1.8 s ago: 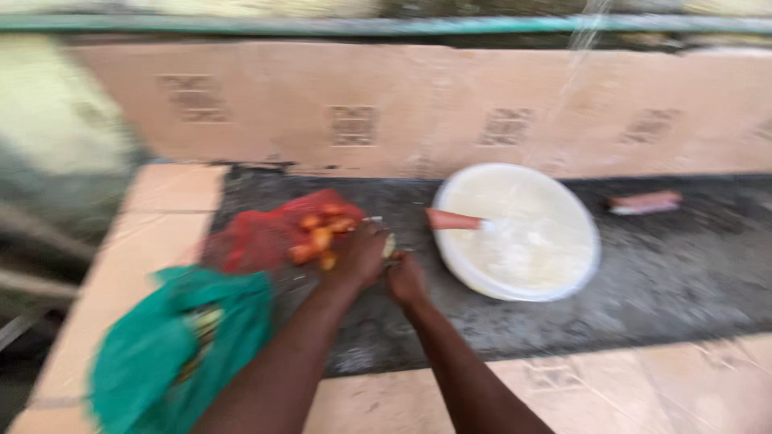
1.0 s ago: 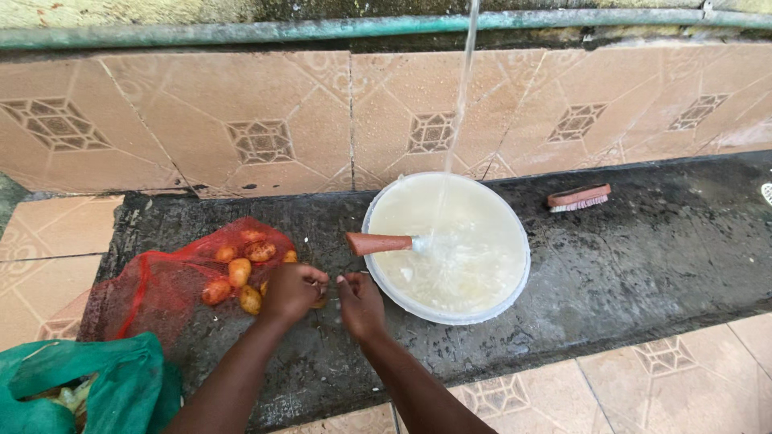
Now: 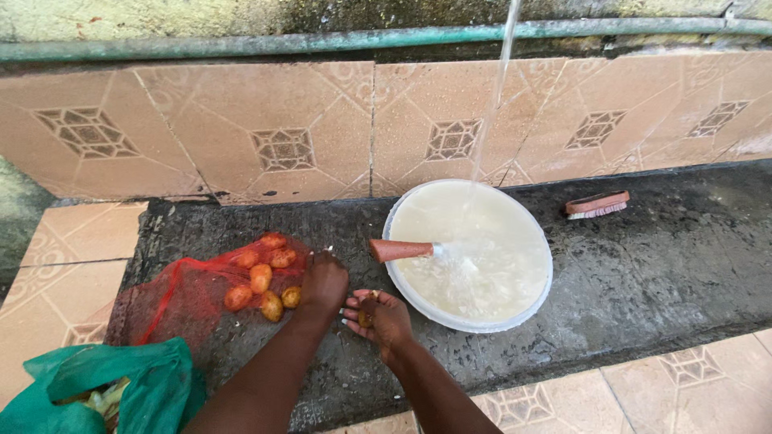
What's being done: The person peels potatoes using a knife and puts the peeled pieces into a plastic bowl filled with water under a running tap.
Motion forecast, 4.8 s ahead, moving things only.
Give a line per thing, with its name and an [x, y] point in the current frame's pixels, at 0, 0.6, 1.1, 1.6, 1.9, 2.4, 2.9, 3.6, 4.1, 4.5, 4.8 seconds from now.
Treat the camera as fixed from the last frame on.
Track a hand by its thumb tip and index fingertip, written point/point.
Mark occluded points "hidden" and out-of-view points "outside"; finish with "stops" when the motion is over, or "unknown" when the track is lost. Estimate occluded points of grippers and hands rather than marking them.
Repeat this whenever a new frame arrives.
handful of potato peels: [365, 316] [373, 333] [373, 345] [342, 365] [298, 388] [270, 392] [307, 381] [317, 397] [411, 356] [430, 367] [431, 371]
left hand: [337, 272]/[333, 267] [344, 302]/[343, 297] [354, 329]/[356, 327] [287, 399]/[291, 393] [195, 426]/[195, 402] [196, 406]/[199, 404] [242, 418]/[248, 417] [261, 417]/[266, 410] [366, 395]/[375, 393] [405, 392]/[401, 396] [396, 397]/[398, 389]
right hand: [359, 300]/[355, 295] [368, 314]/[362, 313] [377, 320]/[365, 327] [349, 339]/[332, 347] [297, 360]/[279, 376] [268, 367]/[252, 378] [305, 358]/[295, 365] [315, 373]/[305, 381] [421, 341]/[404, 346] [441, 344]/[426, 349] [441, 347]/[427, 352]

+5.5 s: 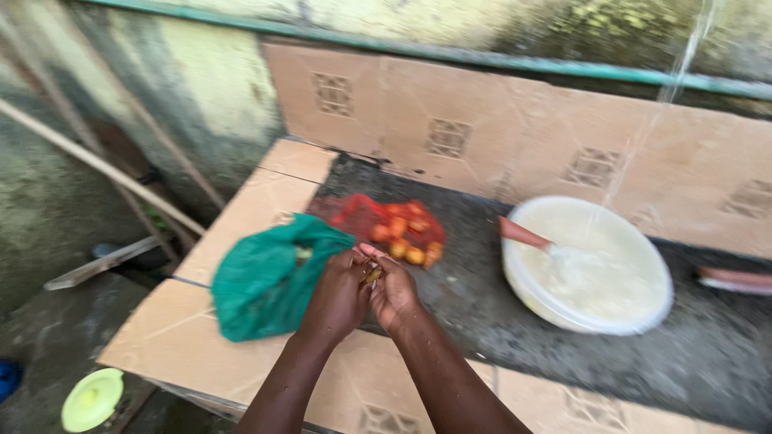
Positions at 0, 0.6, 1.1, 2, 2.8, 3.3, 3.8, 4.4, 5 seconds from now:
green plastic bag: [275, 277] [275, 289] [287, 287] [278, 288] [309, 258] [315, 291] [293, 286] stops
white plastic bowl: [586, 265] [586, 265] [586, 265] [586, 265] [586, 265] [586, 265] [586, 265] [524, 258] [588, 263]
handful of potato peels: [372, 272] [298, 259] hidden hidden hidden hidden hidden hidden hidden
left hand: [369, 281]/[371, 270] [300, 258]/[298, 257] [265, 254]/[269, 255] [250, 245]/[254, 245] [230, 240]/[232, 242] [291, 245]/[278, 220] [434, 257]/[426, 266] [434, 256]/[439, 262] [496, 262]/[499, 268]
right hand: [378, 254]/[363, 248] [330, 236]/[315, 242] [320, 216]/[314, 231] [302, 253]/[342, 221] [341, 237]/[329, 222] [336, 267]/[342, 251] [452, 259]/[445, 267] [459, 337]/[456, 344] [526, 332]/[517, 324]

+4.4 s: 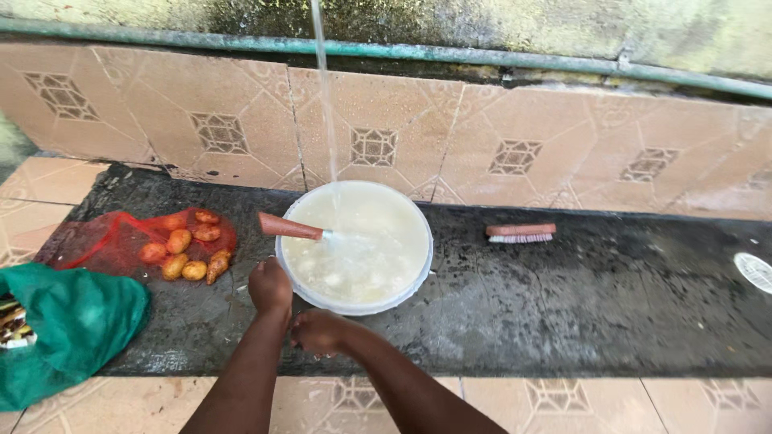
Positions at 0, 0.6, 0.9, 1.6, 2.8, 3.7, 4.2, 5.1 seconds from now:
white plastic bowl: [355, 247] [418, 240] [447, 233] [473, 230] stops
left hand: [272, 261]/[283, 266] [339, 254]/[348, 260] [374, 253]/[378, 263] [381, 237]/[387, 241] [387, 243]/[387, 249] [385, 243]/[388, 246] [387, 241]/[389, 251] [374, 253]/[373, 250]
right hand: [299, 340]/[299, 346] [359, 321]/[358, 313] [387, 303]/[392, 301] [391, 266]/[376, 268] [394, 255]/[381, 253] [394, 265]/[387, 264] [394, 260]/[384, 260] [394, 253]/[386, 255]

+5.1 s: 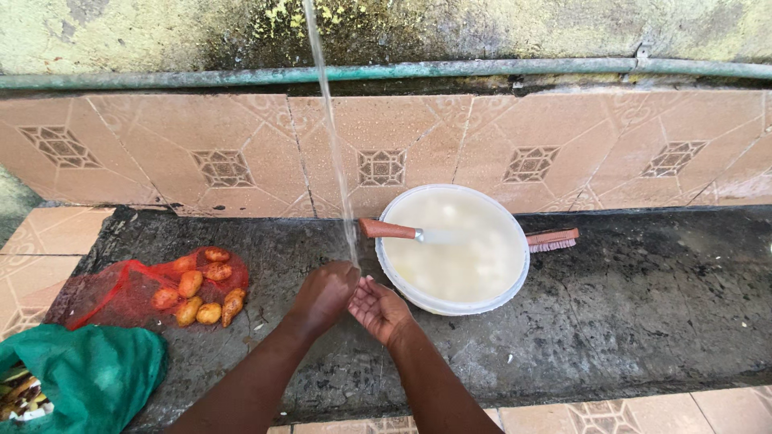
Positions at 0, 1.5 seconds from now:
left hand: [348, 286]/[346, 282] [354, 262]/[348, 277]
right hand: [371, 279]/[362, 283] [353, 259]/[328, 257]

